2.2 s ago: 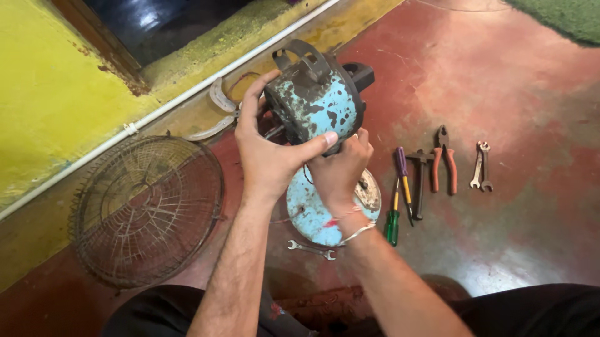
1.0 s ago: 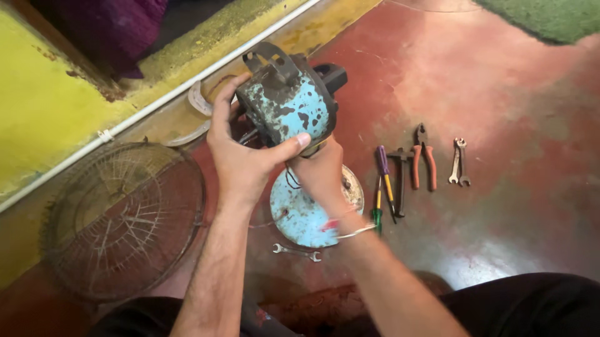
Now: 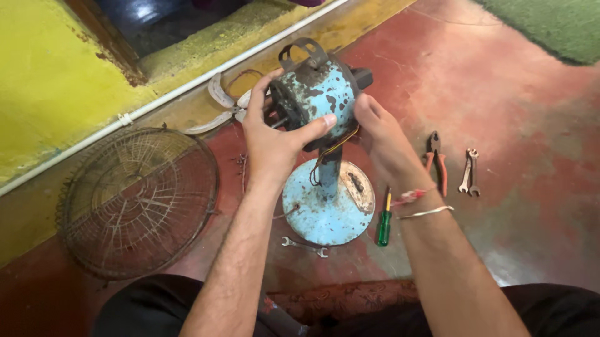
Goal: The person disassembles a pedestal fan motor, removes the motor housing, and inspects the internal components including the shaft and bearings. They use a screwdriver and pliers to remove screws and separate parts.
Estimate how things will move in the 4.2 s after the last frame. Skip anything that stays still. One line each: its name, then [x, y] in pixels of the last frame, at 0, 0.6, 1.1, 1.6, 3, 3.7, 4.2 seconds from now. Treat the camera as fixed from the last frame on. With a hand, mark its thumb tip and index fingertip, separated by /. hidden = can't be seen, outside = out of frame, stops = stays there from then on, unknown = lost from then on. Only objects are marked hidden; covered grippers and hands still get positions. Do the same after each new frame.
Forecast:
chipped blue fan motor housing: [316, 97] [295, 109] [258, 134] [235, 148] [259, 153] [258, 160] [257, 162]
left hand: [330, 120]/[283, 71] [303, 124]/[273, 95] [206, 140]/[238, 115] [200, 155]/[221, 140] [284, 172]/[246, 155] [280, 179]/[241, 163] [273, 183]/[239, 162]
right hand: [367, 97]/[337, 96] [321, 106]/[334, 85] [258, 148]/[302, 87] [224, 171]/[265, 109] [263, 136]/[263, 139] [265, 141]/[267, 147] [271, 142]/[279, 141]

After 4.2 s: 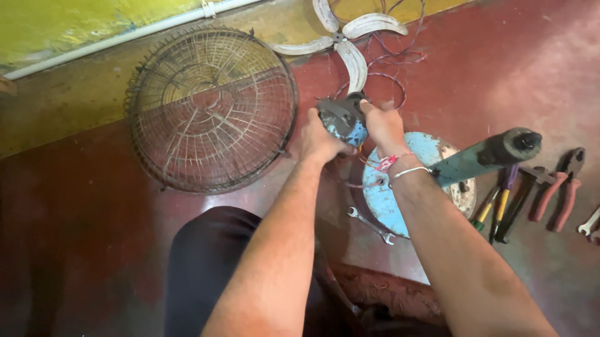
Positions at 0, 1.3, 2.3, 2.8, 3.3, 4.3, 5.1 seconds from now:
chipped blue fan motor housing: [344, 122] [339, 123] [346, 142] stops
dark metal pivot joint: [520, 143] [520, 143] [520, 143] [515, 146] [517, 153] [502, 145] [502, 153]
blue fan stand with round base: [429, 179] [429, 179] [429, 179] [429, 179] [427, 200] [421, 197] [416, 199]
left hand: [354, 152]/[321, 115] [327, 151]/[323, 97] [433, 164]/[426, 129] [534, 157]/[528, 122] [518, 157]/[510, 140] [519, 164]/[484, 141] [520, 167]/[513, 133]
right hand: [364, 103]/[369, 103] [375, 162]/[382, 163] [484, 197]/[506, 186] [473, 198]/[501, 174] [480, 192]/[508, 168] [465, 178]/[482, 158] [447, 179]/[474, 156]

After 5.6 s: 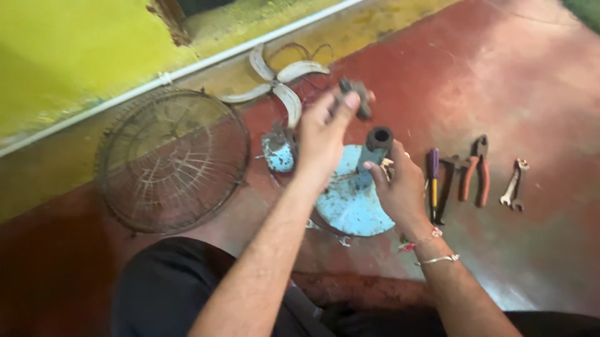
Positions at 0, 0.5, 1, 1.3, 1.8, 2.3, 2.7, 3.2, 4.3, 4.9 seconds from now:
dark metal pivot joint: [355, 98] [356, 116] [362, 116] [364, 115] [361, 112] [367, 115] [362, 116] [348, 118] [386, 130] [404, 129]
left hand: [355, 95]/[365, 91] [343, 113]/[363, 108] [355, 117]/[366, 110] [360, 116]/[364, 107] [351, 112]/[365, 105] [356, 114]/[372, 98] [353, 115]/[361, 106] [344, 108]/[350, 110] [378, 112]/[384, 129] [387, 124]/[393, 107]
right hand: [365, 164]/[380, 141] [365, 165]/[380, 137] [364, 165]/[380, 139] [364, 166]/[379, 138] [364, 165]/[380, 139] [364, 166]/[379, 139] [364, 166]/[380, 139] [364, 166]/[382, 139] [371, 151]/[392, 116] [390, 144]/[421, 112]

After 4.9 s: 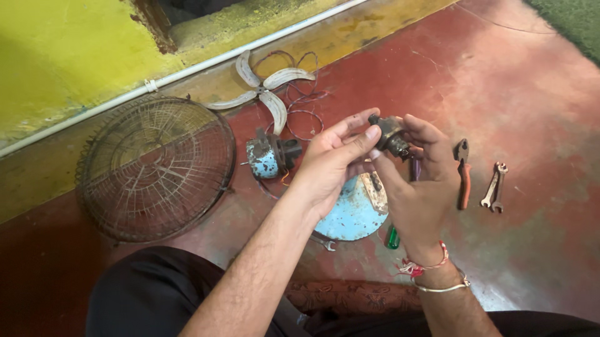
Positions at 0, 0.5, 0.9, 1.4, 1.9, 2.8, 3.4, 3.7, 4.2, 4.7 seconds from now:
dark metal pivot joint: [389, 135] [393, 132] [386, 135] [390, 131] [392, 132] [380, 123] [379, 124] [341, 105] [345, 114] [354, 121]
blue fan stand with round base: [351, 195] [351, 195] [351, 195] [351, 195] [351, 195] [351, 195] [351, 195] [351, 195] [344, 183] [339, 183]
left hand: [372, 131]/[378, 113] [380, 134]/[384, 99] [378, 135]/[385, 126] [375, 141]/[382, 101] [378, 143]/[390, 97] [367, 133]/[377, 99] [367, 134]/[374, 97] [332, 113]/[333, 85] [339, 121]/[340, 99] [349, 126]/[355, 104]
right hand: [375, 151]/[404, 119] [376, 148]/[406, 121] [377, 151]/[402, 122] [378, 149]/[408, 121] [381, 149]/[412, 125] [407, 152]/[415, 113] [413, 150]/[416, 114] [376, 148]/[390, 118] [347, 169]/[362, 140] [341, 181]/[358, 156]

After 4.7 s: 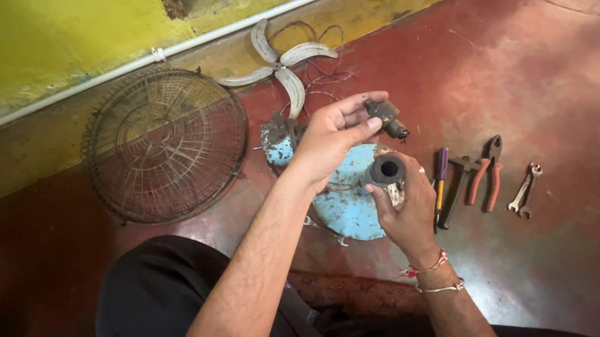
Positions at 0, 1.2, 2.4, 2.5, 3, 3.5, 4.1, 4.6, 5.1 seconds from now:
dark metal pivot joint: [384, 117] [369, 106] [429, 141] [432, 140] [431, 144] [447, 140] [442, 140] [441, 137] [446, 141]
blue fan stand with round base: [363, 187] [365, 187] [374, 196] stops
left hand: [378, 123]/[386, 98] [364, 112]/[365, 91] [408, 132]/[413, 106] [407, 135]/[413, 110] [411, 137]/[419, 122] [428, 143]/[428, 116] [422, 153]/[430, 115] [424, 151]/[417, 114] [428, 151]/[424, 95]
right hand: [363, 184]/[385, 158] [374, 168]/[396, 138] [426, 154]/[433, 122] [444, 151]/[437, 122] [453, 151]/[428, 132] [458, 143]/[442, 134] [450, 145]/[440, 132] [429, 158]/[456, 119] [432, 159]/[468, 133]

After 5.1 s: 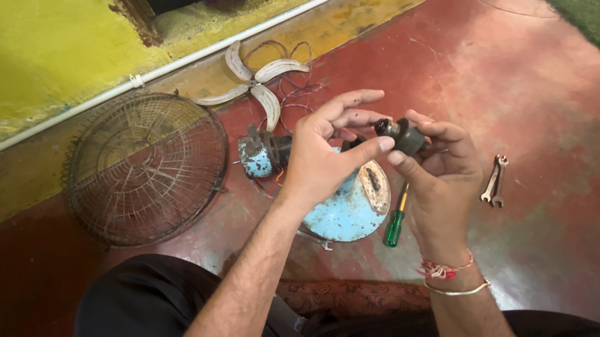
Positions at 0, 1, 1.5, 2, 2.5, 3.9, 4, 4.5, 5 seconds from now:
dark metal pivot joint: [403, 136] [401, 136] [403, 140] [404, 147] [405, 150] [393, 140] [393, 141] [398, 143] [400, 145]
left hand: [387, 145]/[379, 95] [379, 144]/[366, 85] [387, 151]/[370, 87] [388, 147]/[376, 88] [390, 150]/[382, 90] [380, 140]/[371, 92] [378, 137]/[369, 92] [378, 134]/[371, 93] [387, 143]/[376, 95]
right hand: [394, 154]/[423, 127] [386, 154]/[418, 119] [387, 156]/[423, 137] [391, 149]/[420, 149] [395, 153]/[417, 159] [423, 138]/[395, 133] [428, 138]/[391, 136] [442, 133]/[390, 139] [439, 132]/[388, 141]

